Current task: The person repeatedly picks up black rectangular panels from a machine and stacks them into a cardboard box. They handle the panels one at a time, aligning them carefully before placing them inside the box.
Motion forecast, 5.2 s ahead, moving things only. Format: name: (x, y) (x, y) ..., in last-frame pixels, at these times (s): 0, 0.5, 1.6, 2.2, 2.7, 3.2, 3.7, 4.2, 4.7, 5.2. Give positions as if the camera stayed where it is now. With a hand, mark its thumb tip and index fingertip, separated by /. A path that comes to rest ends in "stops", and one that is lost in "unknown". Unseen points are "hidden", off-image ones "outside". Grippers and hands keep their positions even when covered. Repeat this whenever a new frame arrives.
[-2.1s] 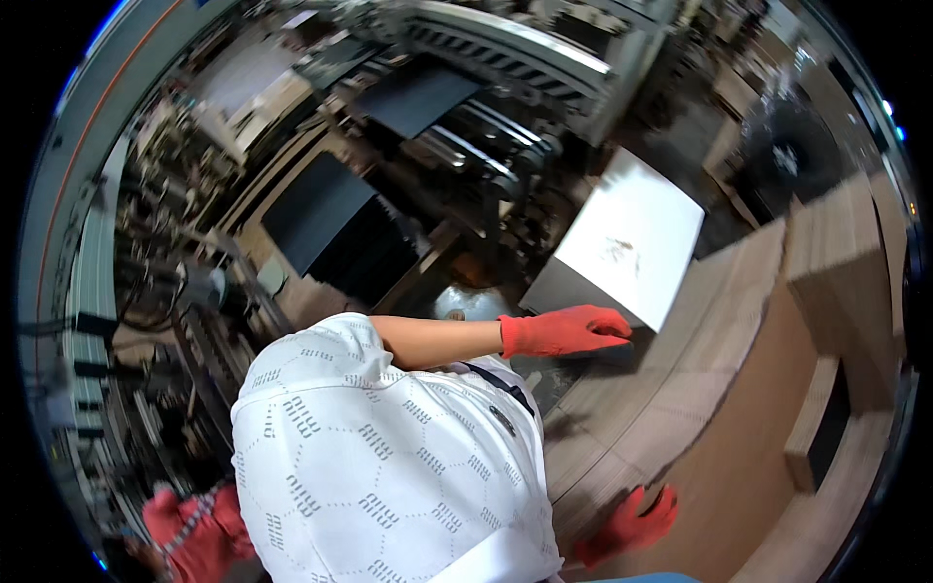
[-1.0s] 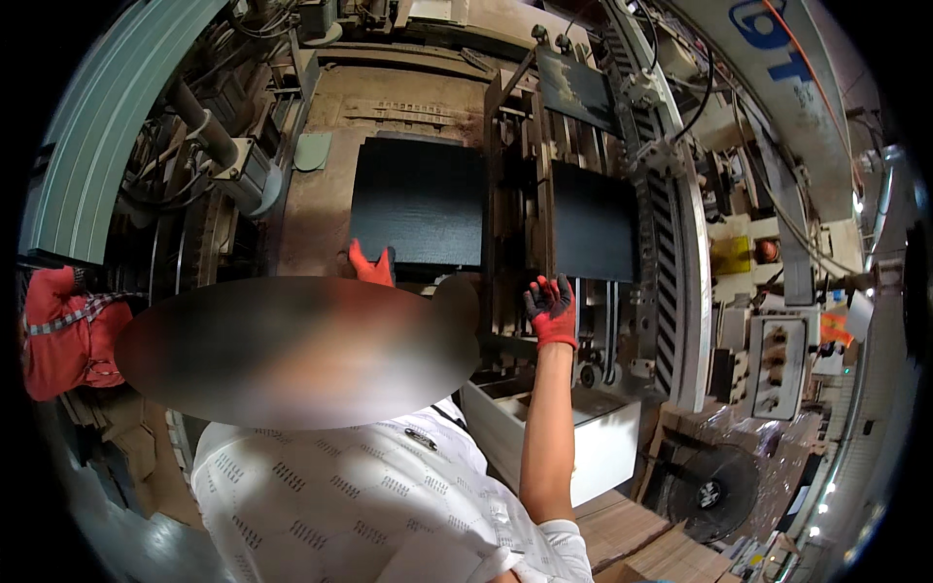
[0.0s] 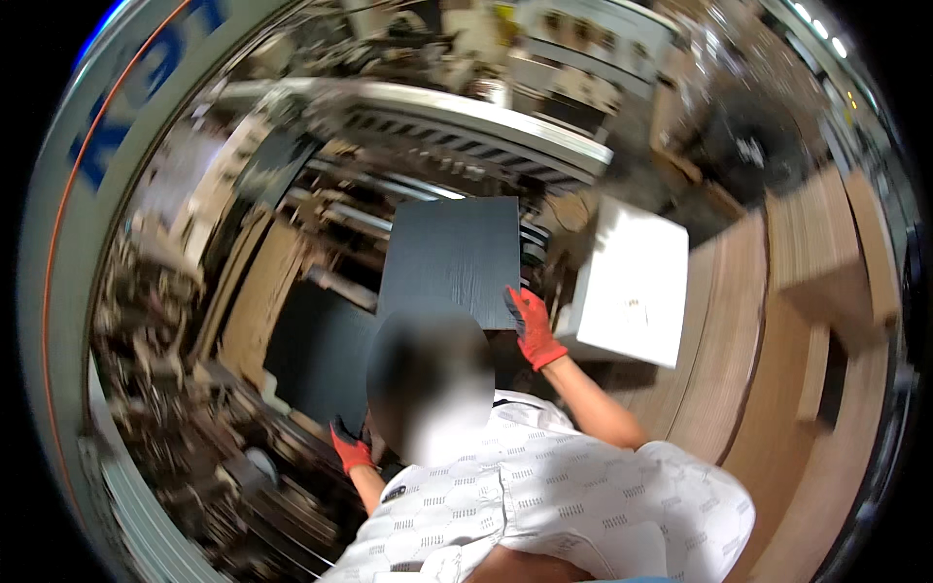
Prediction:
black rectangular panel: (453, 262) (626, 316) (622, 308) (622, 306) (628, 304) (623, 312) (597, 320) stops
black rectangular panel: (321, 354) (326, 368) (394, 204) (384, 199) (383, 197) (381, 202) (389, 191) (389, 191) (395, 189) (397, 222)
black rectangular panel: hidden hidden (320, 348) (320, 348) (320, 348) (320, 348) (320, 348) (325, 341) (354, 380) (345, 381)
left hand: (358, 425)/(337, 414) (335, 423)/(325, 414) (391, 236)/(385, 249) (381, 227)/(374, 241) (379, 227)/(370, 241) (378, 229)/(371, 246) (391, 279)/(375, 276) (308, 395)/(312, 404) (354, 437)/(362, 438) (340, 431)/(342, 428)
right hand: (511, 293)/(513, 309) (640, 385)/(646, 376) (638, 326)/(655, 319) (645, 317)/(654, 319) (648, 317)/(654, 320) (647, 319)/(653, 323) (651, 293)/(652, 299) (421, 249)/(421, 242) (427, 213)/(425, 220) (438, 246)/(440, 243)

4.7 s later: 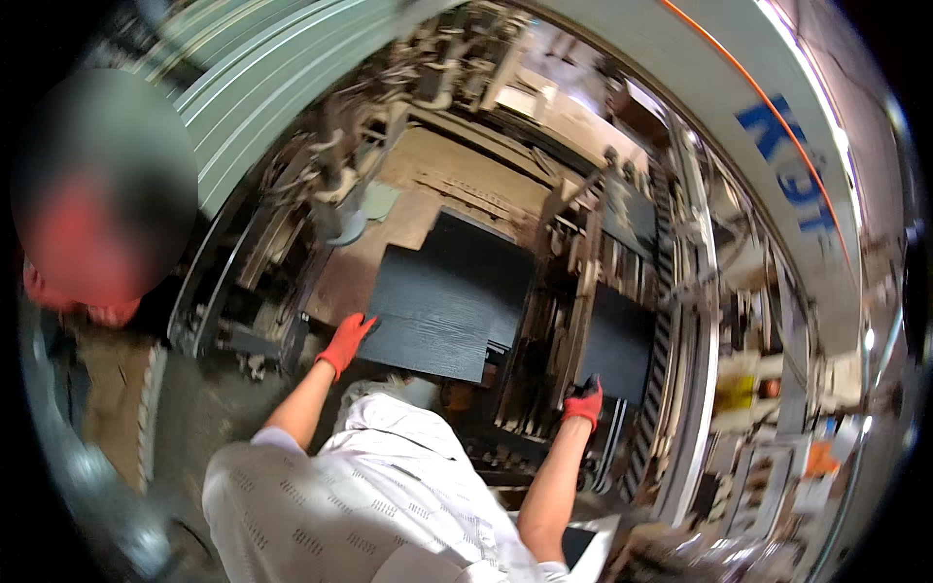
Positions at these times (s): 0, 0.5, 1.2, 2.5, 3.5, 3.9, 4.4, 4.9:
black rectangular panel: (618, 343) (606, 364) (533, 554) (558, 558) (551, 558) (568, 555) stops
black rectangular panel: (430, 313) (431, 306) (574, 356) (617, 339) stops
left hand: (372, 320)/(369, 326) (382, 307)/(382, 306) (544, 345)/(543, 338) (595, 333)/(578, 324) (598, 336)/(580, 332) (573, 366)/(565, 372) (428, 281)/(414, 263) (403, 286)/(392, 282)
right hand: (599, 375)/(592, 373) (586, 401)/(585, 399) (454, 573)/(476, 578) (539, 572)/(544, 579) (536, 573)/(540, 580) (560, 539)/(570, 542) (586, 373)/(594, 378) (600, 379)/(592, 379)

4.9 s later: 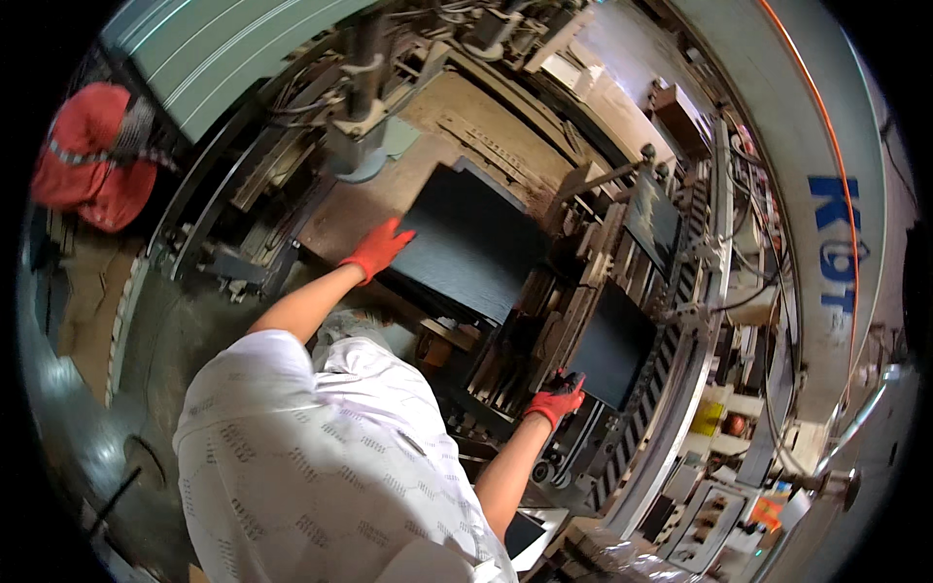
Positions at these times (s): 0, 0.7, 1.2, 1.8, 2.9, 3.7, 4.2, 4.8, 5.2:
black rectangular panel: (612, 344) (577, 378) (507, 476) (484, 514) (486, 542) (470, 528) (475, 537) (500, 544) (500, 544)
black rectangular panel: (464, 245) (436, 249) (546, 329) (606, 337) (613, 358) (615, 352) (613, 361) (614, 359) (607, 343)
left hand: (411, 237)/(400, 230) (378, 248)/(379, 247) (504, 309)/(505, 301) (584, 329)/(580, 317) (574, 362)/(589, 332) (588, 338)/(588, 327) (580, 358)/(588, 330) (456, 283)/(468, 247) (427, 277)/(443, 238)
right hand: (584, 380)/(576, 377) (543, 410)/(557, 409) (450, 507)/(467, 503) (413, 528)/(429, 534) (447, 558)/(455, 569) (446, 554)/(447, 560) (457, 560)/(460, 566) (554, 406)/(560, 405) (574, 371)/(576, 376)

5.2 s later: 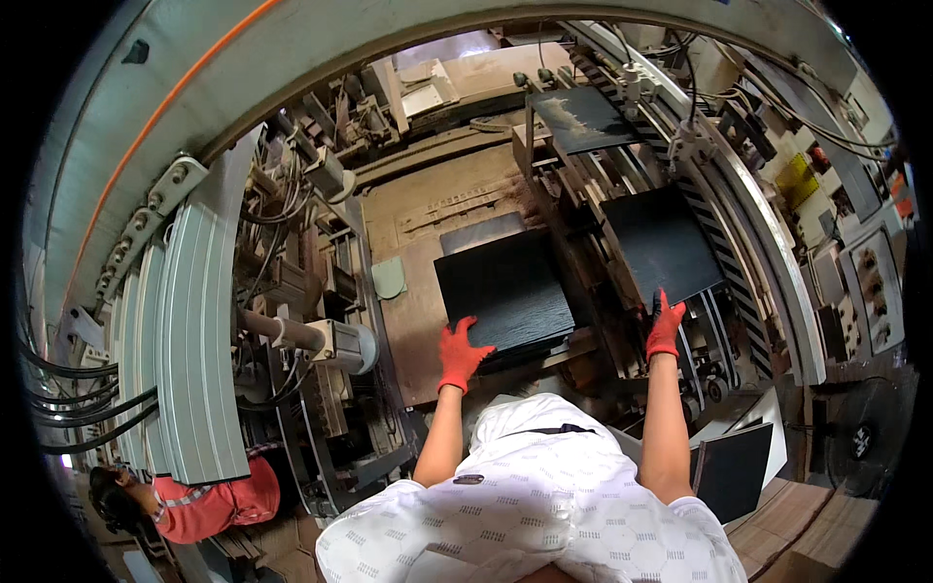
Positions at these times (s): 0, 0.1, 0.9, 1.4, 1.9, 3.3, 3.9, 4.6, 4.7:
black rectangular panel: (660, 245) (667, 248) (667, 246) (661, 245) (678, 250) (715, 463) (723, 471) (738, 492) (740, 487)
black rectangular panel: (504, 291) (504, 291) (504, 291) (490, 294) (481, 328) (663, 273) (665, 241) stops
left hand: (494, 351)/(475, 316) (493, 357)/(477, 316) (469, 349)/(456, 312) (442, 337)/(435, 331) (450, 375)/(438, 360) (636, 292)/(627, 283) (637, 251)/(628, 248) (642, 247)/(619, 251) (636, 247)/(617, 251)
right hand: (664, 291)/(671, 290) (668, 293)/(673, 292) (660, 291)/(665, 287) (650, 283)/(654, 279) (661, 286)/(669, 283) (681, 530)/(690, 512) (696, 534)/(698, 518) (708, 525)/(714, 527) (711, 519)/(719, 521)

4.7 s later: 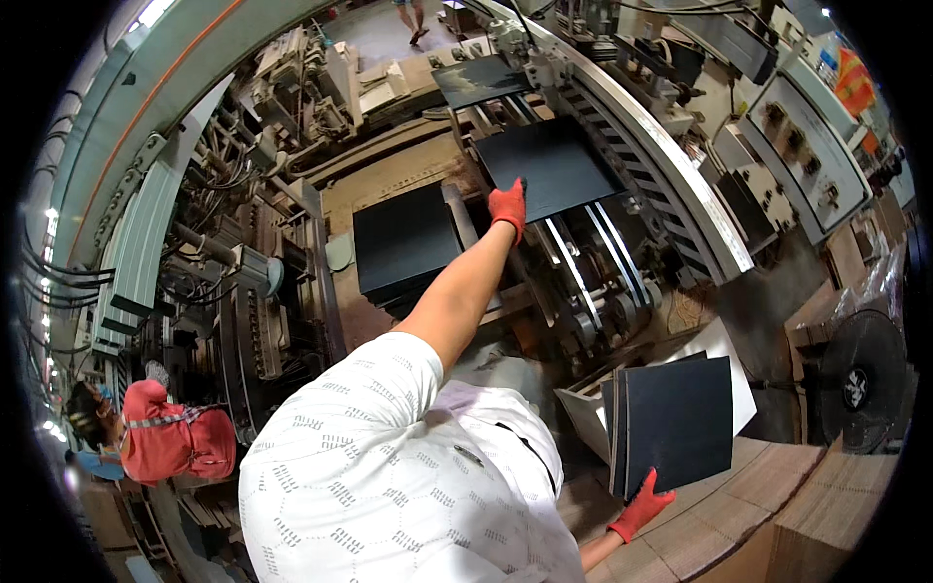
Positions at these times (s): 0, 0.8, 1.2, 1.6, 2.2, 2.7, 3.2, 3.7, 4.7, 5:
black rectangular panel: (678, 424) (677, 418) (655, 410) (631, 386) stops
black rectangular panel: (547, 169) (544, 171) (539, 167) (535, 164) (545, 168) (550, 167) (551, 177) (573, 295) (675, 467) (666, 465)
black rectangular panel: (405, 239) (405, 239) (405, 239) (405, 239) (415, 240) (408, 270) (399, 280) (412, 251) (547, 172) (548, 170)
left hand: (519, 178)/(507, 188) (522, 179)/(514, 191) (525, 186)/(520, 193) (419, 254)/(401, 244) (367, 271)/(370, 285) (367, 321)/(368, 320) (363, 318)/(372, 321) (380, 286)/(377, 273) (524, 184)/(518, 185) (518, 179)/(509, 185)
right hand: (656, 471)/(672, 477) (664, 478)/(685, 483) (640, 374)/(652, 365) (549, 236)/(559, 235) (553, 207)/(560, 216) (553, 204)/(558, 217) (544, 216)/(566, 221) (601, 373)/(603, 361) (618, 534)/(628, 534) (634, 533)/(642, 527)

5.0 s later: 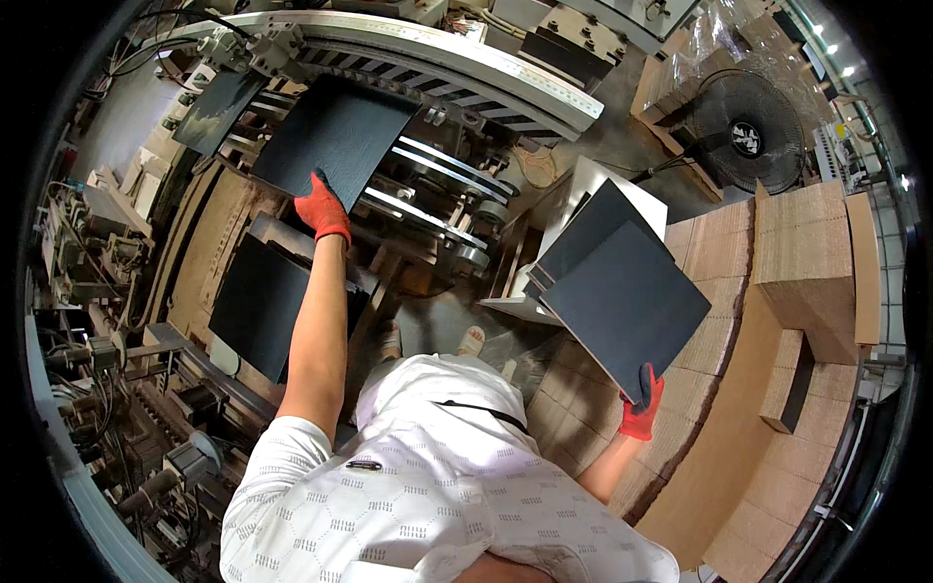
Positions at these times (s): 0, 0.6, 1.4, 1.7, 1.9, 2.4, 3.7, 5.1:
black rectangular panel: (627, 308) (606, 266) (595, 263) (592, 262) (594, 261) (594, 261) (579, 261) (643, 299)
left hand: (314, 171)/(309, 182) (305, 172)/(304, 194) (302, 178)/(305, 192) (305, 176)/(305, 189) (312, 176)/(303, 189) (329, 179)/(324, 186) (545, 276)/(535, 290) (610, 298)/(585, 309)
right hand: (647, 376)/(649, 366) (631, 313)/(651, 308) (627, 317)/(643, 312) (626, 337)/(629, 331) (580, 377)/(578, 375) (479, 442)/(485, 439) (541, 377)/(544, 364) (698, 332)/(705, 332)

